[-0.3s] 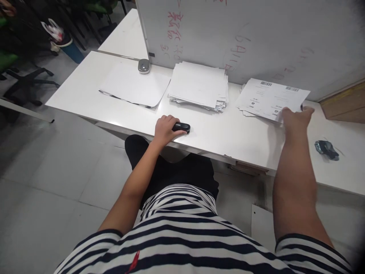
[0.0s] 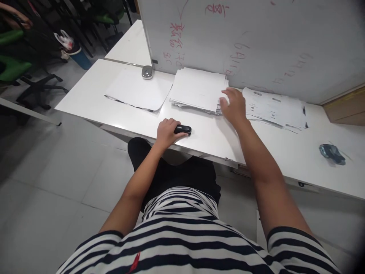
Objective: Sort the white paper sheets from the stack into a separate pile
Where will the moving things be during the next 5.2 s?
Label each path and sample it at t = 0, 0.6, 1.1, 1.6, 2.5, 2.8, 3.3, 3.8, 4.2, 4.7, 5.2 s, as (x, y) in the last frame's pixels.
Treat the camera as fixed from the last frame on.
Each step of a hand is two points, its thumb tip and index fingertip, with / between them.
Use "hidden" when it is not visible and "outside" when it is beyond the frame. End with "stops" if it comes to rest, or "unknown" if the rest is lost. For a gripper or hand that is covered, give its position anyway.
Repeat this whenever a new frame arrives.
black stapler: (181, 129) (181, 129) (181, 129) (181, 129) (173, 124) stops
white paper sheets: (200, 88) (198, 90) (199, 92) (199, 93) (228, 120) (225, 129) (222, 121) (220, 125) (221, 125) (248, 109) (208, 133)
left hand: (187, 134)/(180, 126) (188, 135)/(180, 126) (187, 134)/(180, 127) (187, 134)/(180, 126) (205, 134)/(201, 119) (213, 136)/(210, 131) (210, 136)/(208, 130) (208, 132)/(205, 123) (205, 129)/(204, 127) (193, 126)/(195, 131) (200, 140)/(201, 138)
right hand: (220, 100)/(223, 91) (203, 108)/(204, 98) (205, 114)/(204, 98) (211, 112)/(208, 99) (221, 141)/(226, 133) (229, 141)/(233, 129) (223, 139)/(236, 123) (222, 140)/(229, 128) (224, 137)/(225, 132) unknown

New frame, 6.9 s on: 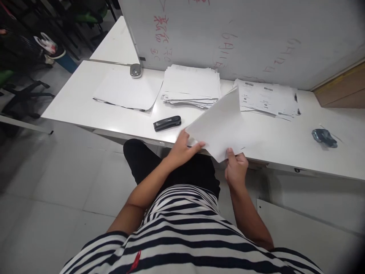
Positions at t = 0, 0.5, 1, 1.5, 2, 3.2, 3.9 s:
black stapler: (167, 123) (173, 125) (173, 128) (173, 128) (176, 131) (176, 123) (175, 124)
white paper sheets: (218, 129) (209, 143) (208, 144) (200, 144) (197, 142) (224, 139) (262, 97)
left hand: (203, 140)/(198, 126) (177, 129)/(174, 124) (176, 131)/(173, 125) (176, 133)/(175, 127) (189, 111)/(187, 110) (179, 126)/(171, 121) (179, 127)/(171, 122)
right hand: (229, 149)/(226, 147) (226, 151)/(225, 149) (226, 152)/(224, 150) (217, 149)/(215, 148) (211, 150)/(208, 147) (239, 146)/(239, 146) (256, 94)/(277, 81)

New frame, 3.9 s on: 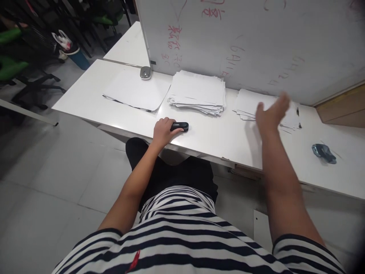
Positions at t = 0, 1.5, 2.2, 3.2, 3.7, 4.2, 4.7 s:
black stapler: (179, 126) (178, 126) (178, 126) (170, 122) (170, 122) (170, 122) (175, 120)
white paper sheets with faint print: (198, 89) (195, 87) (195, 89) (188, 144) (220, 149) (213, 135) (218, 140)
left hand: (182, 129)/(175, 124) (182, 130)/(175, 124) (182, 130)/(175, 124) (169, 135)/(177, 137) (186, 147)/(188, 146) (191, 137)/(190, 130) (179, 125)/(175, 117)
right hand: (259, 104)/(280, 93) (202, 100)/(203, 101) (201, 100)/(203, 103) (207, 160)/(203, 155) (229, 157)/(247, 143) (227, 146)/(229, 145) (233, 154)/(233, 157)

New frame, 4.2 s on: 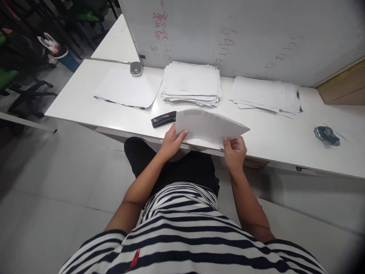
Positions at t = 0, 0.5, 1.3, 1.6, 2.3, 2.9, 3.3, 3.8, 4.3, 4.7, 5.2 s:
black stapler: (164, 119) (170, 116) (174, 125) (176, 126) (169, 124) (169, 121) stops
white paper sheets with faint print: (208, 128) (215, 133) (204, 140) (194, 138) (192, 139) (217, 135) (218, 135) (255, 106) (262, 94) stops
left hand: (187, 132)/(186, 124) (175, 121)/(170, 113) (176, 130)/(174, 123) (180, 112)/(180, 109) (169, 120)/(168, 114) (168, 124)/(165, 116) stops
right hand: (225, 138)/(227, 137) (232, 146)/(232, 149) (221, 147)/(219, 146) (210, 145)/(207, 143) (209, 147)/(206, 144) (234, 142)/(231, 142) (236, 143)/(235, 145) (270, 116)/(271, 118) (220, 94)/(221, 85) (195, 96)/(196, 93) (198, 93)/(197, 94)

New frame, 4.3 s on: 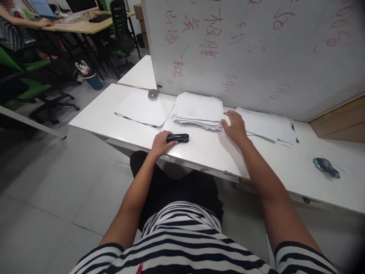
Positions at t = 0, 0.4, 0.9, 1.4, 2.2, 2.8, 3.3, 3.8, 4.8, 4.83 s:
right hand: (224, 121)/(225, 113) (203, 120)/(203, 118) (205, 118)/(204, 119) (205, 120)/(205, 118) (204, 120)/(206, 119) (204, 120)/(207, 120) (205, 121)/(206, 119) (206, 119)/(206, 120) (208, 118)/(206, 115) (208, 116)/(207, 114)

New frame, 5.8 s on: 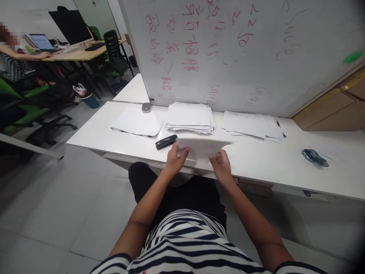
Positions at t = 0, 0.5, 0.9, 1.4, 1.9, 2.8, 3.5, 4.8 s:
black stapler: (166, 142) (166, 142) (166, 142) (170, 139) (170, 148) (162, 149) (171, 150) (172, 145)
white paper sheets: (201, 151) (198, 142) (190, 139) (211, 162) (202, 165) (194, 165) (197, 163) hidden
left hand: (187, 149)/(185, 144) (185, 150)/(177, 141) (184, 151)/(183, 146) (174, 143)/(169, 137) (175, 153)/(173, 146) (187, 136)/(182, 132) (175, 155)/(175, 147) (176, 149)/(171, 144)
right hand: (212, 154)/(213, 150) (203, 155)/(205, 149) (209, 163)/(214, 154) (225, 171)/(224, 167) (220, 171)/(219, 167) (206, 168)/(204, 165) (214, 166)/(212, 164) unknown

